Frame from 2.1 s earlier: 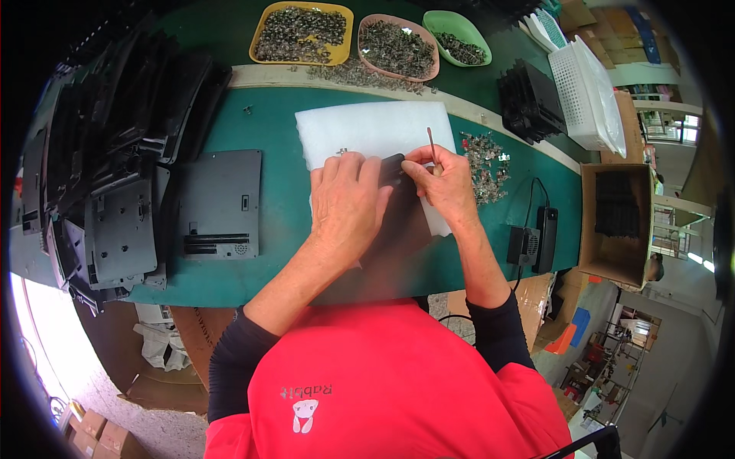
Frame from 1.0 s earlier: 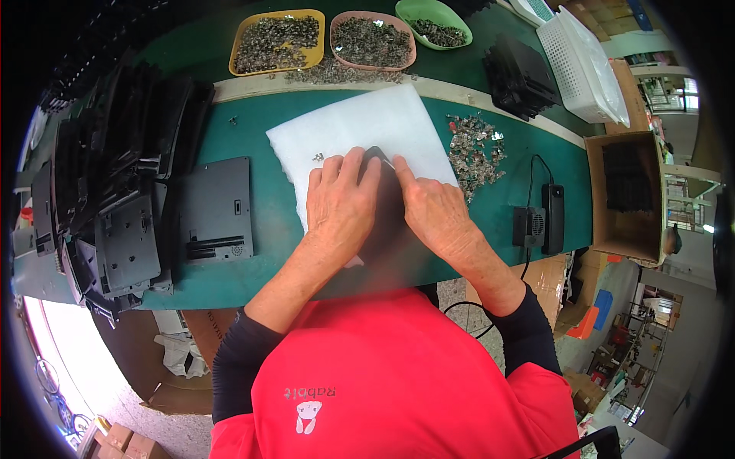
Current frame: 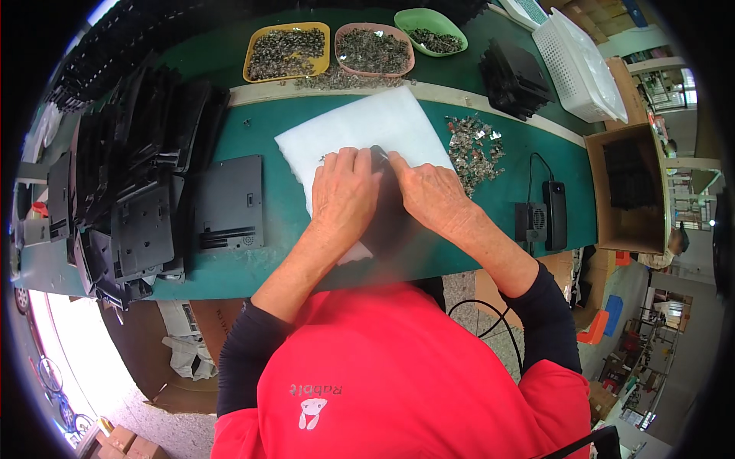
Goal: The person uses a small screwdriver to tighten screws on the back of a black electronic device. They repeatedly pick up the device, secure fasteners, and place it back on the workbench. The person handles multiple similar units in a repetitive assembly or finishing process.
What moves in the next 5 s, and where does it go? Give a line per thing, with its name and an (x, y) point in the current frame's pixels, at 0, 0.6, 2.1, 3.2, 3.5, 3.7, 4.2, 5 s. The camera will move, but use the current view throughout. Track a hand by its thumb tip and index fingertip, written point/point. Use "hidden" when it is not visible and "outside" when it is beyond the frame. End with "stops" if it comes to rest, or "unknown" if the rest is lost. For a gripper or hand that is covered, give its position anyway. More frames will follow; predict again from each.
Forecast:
small screwdriver with yellow handle: (387, 157) (398, 165) hidden (393, 162) (371, 166) (361, 175) (359, 171) (391, 173)
black plastic device cover: (385, 207) (384, 208) (398, 205) (383, 204) (374, 202) stops
left hand: (373, 178)/(366, 154) (377, 181)/(366, 156) (379, 170)/(367, 160) (371, 169)/(358, 151) (355, 179)/(335, 160) (353, 181)/(335, 165) (354, 179)/(338, 166) (359, 176)/(341, 177)
right hand: (410, 184)/(406, 172) (419, 181)/(409, 168) (399, 162)/(397, 161) (416, 177)/(409, 167) (395, 190)/(386, 163) (388, 206)/(375, 174) (389, 204)/(369, 169) (371, 190)/(374, 181)

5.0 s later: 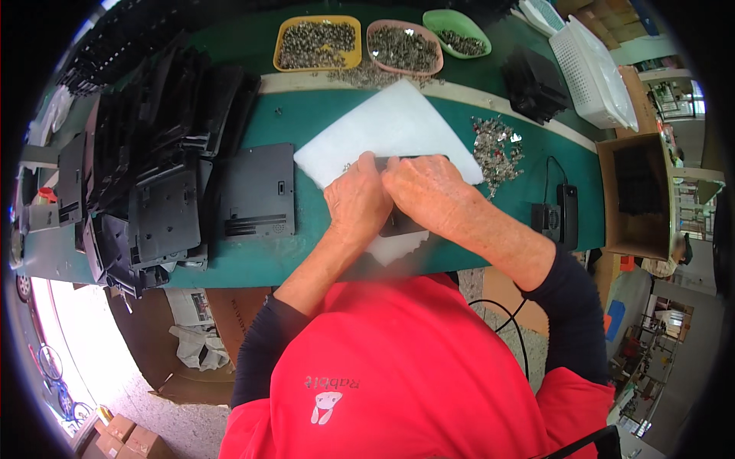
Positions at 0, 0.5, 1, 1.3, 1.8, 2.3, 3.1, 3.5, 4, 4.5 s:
small screwdriver with yellow handle: (419, 171) (437, 173) (447, 87) (452, 82) (442, 138) (461, 129) (426, 174) (399, 199) (405, 178) (417, 161)
black plastic device cover: (397, 197) (401, 202) (403, 202) (402, 199) (400, 197) (404, 197) (378, 189) stops
left hand: (388, 172)/(370, 172) (385, 167)/(380, 149) (403, 161)/(404, 141) (367, 150)/(369, 143) (383, 174)/(359, 153) (383, 179)/(367, 155) (395, 150)/(393, 140) stops
right hand: (400, 186)/(403, 177) (422, 176)/(432, 176) (441, 88)/(441, 86) (447, 82)/(449, 86) (429, 153)/(425, 151) (442, 143)/(434, 141) (431, 177)/(421, 170) (419, 188)/(408, 177) (419, 178)/(421, 175) (417, 173)/(414, 169)

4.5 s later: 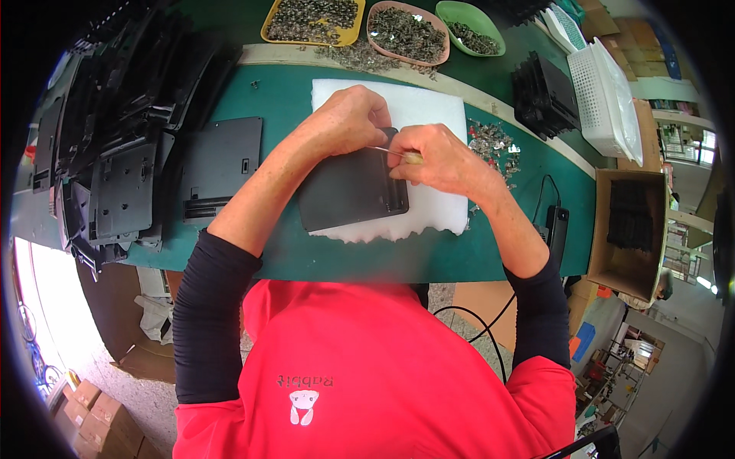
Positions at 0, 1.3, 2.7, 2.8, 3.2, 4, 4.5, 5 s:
small screwdriver with yellow handle: (401, 155) (398, 172) (411, 180) (411, 181) (408, 181) (405, 175) (417, 148) (419, 127)
black plastic device cover: (354, 181) (349, 185) (348, 181) (348, 180) (348, 175) (345, 170) (355, 186) (354, 179)
small metal clip: (254, 84) (254, 84) (258, 74) hidden hidden hidden (301, 85) (301, 85)
small metal clip: hidden hidden hidden hidden hidden (327, 44) (385, 156) hidden
left hand: (378, 139)/(376, 129) (382, 153)/(378, 136) (263, 93)/(262, 92) (290, 95)/(290, 93) (291, 43)/(290, 45) (326, 45)/(324, 41) (380, 154)/(382, 129) (348, 161)/(327, 132)
right hand: (398, 169)/(396, 163) (423, 213)/(408, 171) (403, 181)/(408, 178) (403, 182)/(407, 181) (399, 186)/(404, 177) (392, 185)/(404, 179) (394, 154)/(389, 155) (403, 149)/(403, 149)

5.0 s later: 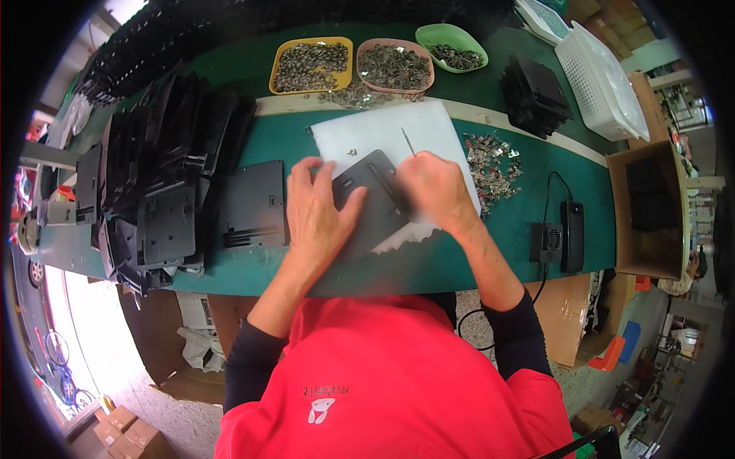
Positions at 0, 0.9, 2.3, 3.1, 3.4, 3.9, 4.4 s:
small screwdriver with yellow handle: (412, 150) (370, 158) (377, 177) hidden hidden (426, 152) (428, 204)
black plastic device cover: (362, 204) (373, 208) (372, 216) (373, 218) (357, 221) (344, 152) (370, 193)
left hand: (356, 190)/(334, 168) (357, 170)/(344, 173) (357, 185)/(352, 170) (364, 186)/(361, 175) (350, 175)/(350, 165) (325, 122)/(324, 104) (380, 229)/(385, 216)
right hand: (402, 173)/(403, 173) (390, 164)/(388, 160) (404, 199)/(388, 172) (386, 204)/(388, 198) (351, 196)/(352, 195) (429, 163)/(423, 169) (434, 215)/(428, 215)

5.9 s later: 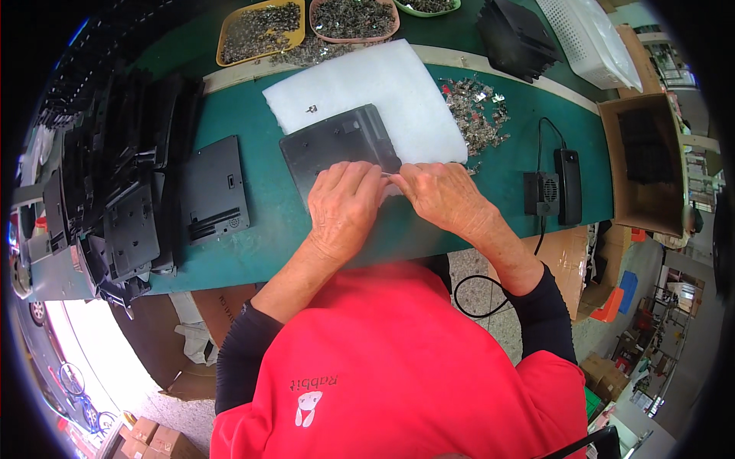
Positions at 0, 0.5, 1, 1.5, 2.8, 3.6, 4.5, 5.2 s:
small screwdriver with yellow handle: (390, 176) (393, 178) (389, 175) (373, 174) (421, 120) (411, 91) (355, 92) (338, 80)
left hand: (379, 182)/(379, 170) (380, 181)/(379, 175) (380, 184)/(378, 168) (358, 174)/(364, 155) (373, 182)/(370, 161) (379, 185)/(383, 139) (353, 162)/(361, 137) (353, 165)/(362, 135)
right hand: (401, 179)/(410, 184) (398, 180)/(415, 183) (400, 182)/(409, 185) (379, 185)/(398, 184) (392, 130)/(394, 123) (390, 90)/(392, 90) (343, 112)/(358, 110) (331, 103)/(344, 97)

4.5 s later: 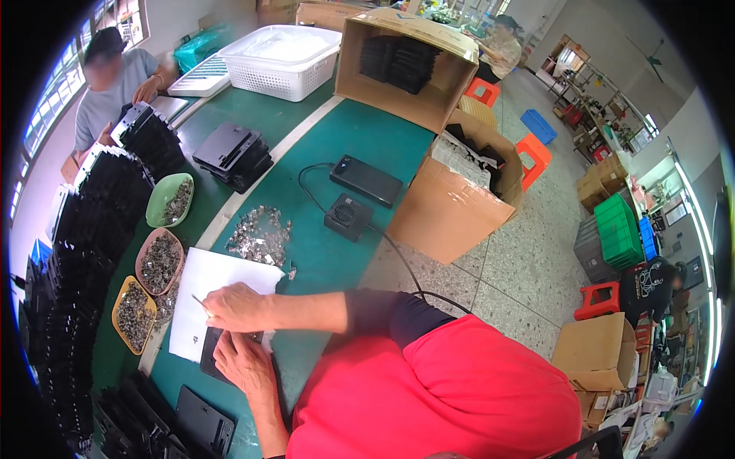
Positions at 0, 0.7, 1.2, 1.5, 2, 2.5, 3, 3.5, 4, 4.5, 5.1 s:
small screwdriver with yellow handle: (204, 305) (191, 309) (213, 308) (222, 313) (232, 249) (270, 136) (275, 127) (231, 195) (230, 229) (233, 253) (231, 270)
black plastic device cover: (230, 352) (230, 351) (232, 340) (232, 341) (210, 302) (225, 143) (220, 148) stops
black plastic device cover: (206, 421) (206, 421) (206, 421) (206, 421) (206, 421) (206, 421) (206, 421) (206, 418) (259, 348) (245, 331) (241, 333)
left hand: (245, 340)/(231, 325) (246, 342)/(230, 325) (253, 359)/(230, 342) (256, 356)/(239, 345) (243, 332)/(218, 312) (253, 327)/(228, 308) (254, 363)/(231, 354) (233, 415)/(210, 411) (265, 367)/(256, 351) (240, 362)/(233, 347) (262, 333)/(242, 323)
right hand: (211, 322)/(217, 311) (202, 324)/(204, 313) (229, 310)/(228, 305) (228, 318)/(232, 309) (228, 265)/(233, 268) (254, 141)/(259, 151) (260, 128)/(268, 138) (227, 211)/(233, 222) (238, 234)/(238, 231) (234, 275)/(238, 274) (233, 288)/(239, 287)

